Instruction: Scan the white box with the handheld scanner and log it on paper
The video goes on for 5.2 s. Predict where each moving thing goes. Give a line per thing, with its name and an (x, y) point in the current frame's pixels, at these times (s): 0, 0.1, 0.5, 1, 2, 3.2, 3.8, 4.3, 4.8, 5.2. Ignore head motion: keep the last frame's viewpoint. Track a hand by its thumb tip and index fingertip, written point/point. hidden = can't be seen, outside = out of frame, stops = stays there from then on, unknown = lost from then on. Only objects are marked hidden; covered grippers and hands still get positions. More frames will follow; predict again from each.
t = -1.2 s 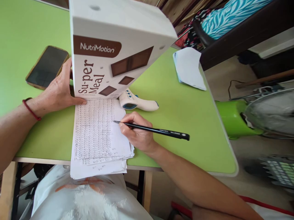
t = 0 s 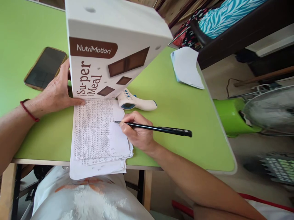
white NutriMotion Super Meal box: (110, 50) (110, 50) (110, 50) (110, 50) (110, 50) (110, 70) (113, 68) (113, 67) (112, 66) (104, 47)
white and blue handheld scanner: (134, 103) (134, 103) (134, 103) (134, 103) (134, 103) (121, 134) (114, 130) (114, 130) (113, 130) (137, 100)
black pen: (154, 128) (153, 128) (152, 129) (153, 128) (137, 122) hidden (144, 122) stops
left hand: (89, 104)/(79, 56) (89, 104)/(80, 56) (88, 105)/(81, 56) (88, 105)/(80, 55) (90, 105)/(78, 60) (94, 102)/(88, 86) (93, 106)/(90, 85) (94, 107)/(88, 88) (93, 105)/(87, 85) (87, 96)/(73, 64)
right hand: (121, 123)/(125, 127) (121, 123)/(125, 126) (121, 123)/(125, 127) (122, 123)/(126, 126) (151, 120)/(147, 122) (109, 144)/(105, 129) (102, 137)/(101, 127) (103, 137)/(101, 128) (106, 140)/(104, 136) (136, 109)/(142, 93)

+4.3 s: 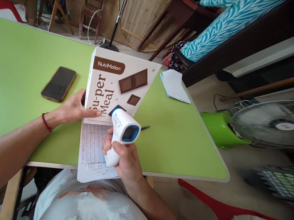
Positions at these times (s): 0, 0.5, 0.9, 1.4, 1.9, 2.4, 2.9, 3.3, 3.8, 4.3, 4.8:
white NutriMotion Super Meal box: (119, 86) (119, 85) (112, 72) (108, 70) stops
white and blue handheld scanner: (122, 133) (122, 133) (138, 111) (132, 112) stops
black pen: (144, 128) (144, 128) (144, 128) (144, 128) (164, 129) (153, 132) (149, 138) stops
left hand: (103, 116)/(97, 100) (103, 114)/(96, 97) (97, 106)/(86, 81) (96, 105)/(86, 75) (94, 110)/(89, 79) (94, 110)/(88, 77) (94, 110)/(88, 76) (93, 110)/(89, 75) (93, 111)/(88, 80) (93, 110)/(90, 81) (94, 110)/(89, 82)
right hand: (111, 140)/(108, 134) (115, 142)/(112, 141) (137, 119)/(141, 106) (134, 118)/(133, 111) (146, 129)/(148, 132) (125, 133)/(126, 133) (122, 133)/(125, 136) (122, 133)/(125, 137) (123, 132)/(126, 136) stops

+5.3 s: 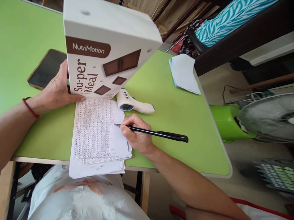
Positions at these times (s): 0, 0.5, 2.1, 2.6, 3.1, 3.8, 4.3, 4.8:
white NutriMotion Super Meal box: (106, 50) (106, 50) (101, 53) (99, 57) (98, 59) (91, 55) (96, 64) (104, 79)
white and blue handheld scanner: (133, 104) (133, 104) (133, 104) (133, 104) (133, 104) (133, 104) (128, 99) (233, 66)
black pen: (152, 132) (152, 132) (146, 132) stops
left hand: (86, 100)/(82, 63) (86, 102)/(80, 67) (88, 90)/(69, 43) unknown
right hand: (121, 125)/(125, 130) (121, 125)/(126, 129) (135, 109)/(134, 96) (181, 95)/(176, 95) (170, 96)/(164, 98) (160, 103)/(159, 106) (126, 107)/(130, 97) (165, 102)/(163, 87)

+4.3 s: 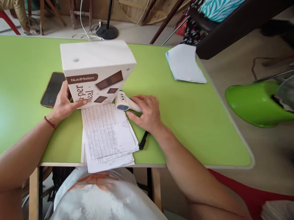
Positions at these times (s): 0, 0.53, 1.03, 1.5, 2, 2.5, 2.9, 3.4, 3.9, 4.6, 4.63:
white NutriMotion Super Meal box: (94, 81) (100, 95) (98, 96) (97, 96) (97, 97) (93, 83) (90, 73) (93, 73) (97, 69) (94, 70) (94, 70)
white and blue handheld scanner: (127, 103) (181, 91) (117, 116) (113, 116) (112, 116) (135, 100) (126, 98) (132, 100) stops
black pen: (145, 138) (145, 138) (145, 138) (145, 138) (145, 138) (145, 138) (145, 138) (145, 135) (150, 139) (201, 135) (184, 131)
right hand: (127, 110)/(129, 100) (142, 114)/(144, 100) (107, 123)/(106, 120) (102, 121)/(102, 117) (101, 120)/(102, 124) (132, 108)/(134, 93) (126, 105)/(125, 94) (153, 122)/(145, 123) (160, 125)/(148, 121) (154, 119)/(157, 119) (146, 120)/(148, 120)

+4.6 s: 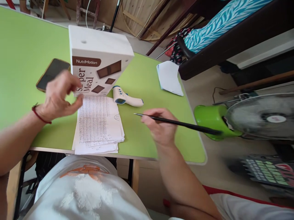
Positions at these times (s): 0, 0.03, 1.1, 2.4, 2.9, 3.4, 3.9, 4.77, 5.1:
black pen: (179, 123) (168, 120) (135, 120) (135, 121) (134, 122) (136, 121) (135, 122) (140, 124) (134, 126)
left hand: (84, 98)/(80, 91) (89, 104)/(87, 100) (98, 132)/(102, 125) (98, 132)/(101, 125) (98, 131)/(102, 125) (98, 132)/(101, 125) (98, 132)/(101, 125) (98, 131)/(101, 125) (98, 116)/(94, 115)
right hand: (143, 116)/(145, 116) (136, 116)/(138, 116) (112, 118)/(114, 121) (112, 119)/(115, 121) (113, 118)/(116, 122) (115, 117)/(117, 121) (114, 118)/(117, 122) (118, 116)/(120, 120) (121, 113)/(117, 112)

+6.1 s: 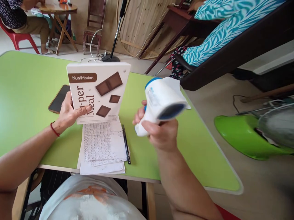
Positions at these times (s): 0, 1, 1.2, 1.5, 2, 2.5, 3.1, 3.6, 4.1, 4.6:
white NutriMotion Super Meal box: (102, 94) (107, 105) (107, 105) (106, 104) (108, 103) (94, 85) (102, 86) stops
white and blue handheld scanner: (158, 104) (120, 125) (120, 124) (120, 124) (156, 113) (133, 109) (132, 112) stops
black pen: (126, 144) (126, 144) (126, 144) (126, 144) (126, 144) (126, 144) (126, 144) (136, 140) (140, 130) (136, 135)
right hand: (136, 119)/(138, 109) (107, 136)/(110, 134) (107, 137)/(110, 133) (108, 135)/(109, 134) (133, 130)/(135, 123) (134, 117)/(135, 106) (125, 124)/(127, 121) (129, 134)/(129, 124) (117, 129)/(119, 128) (115, 130)/(118, 133)

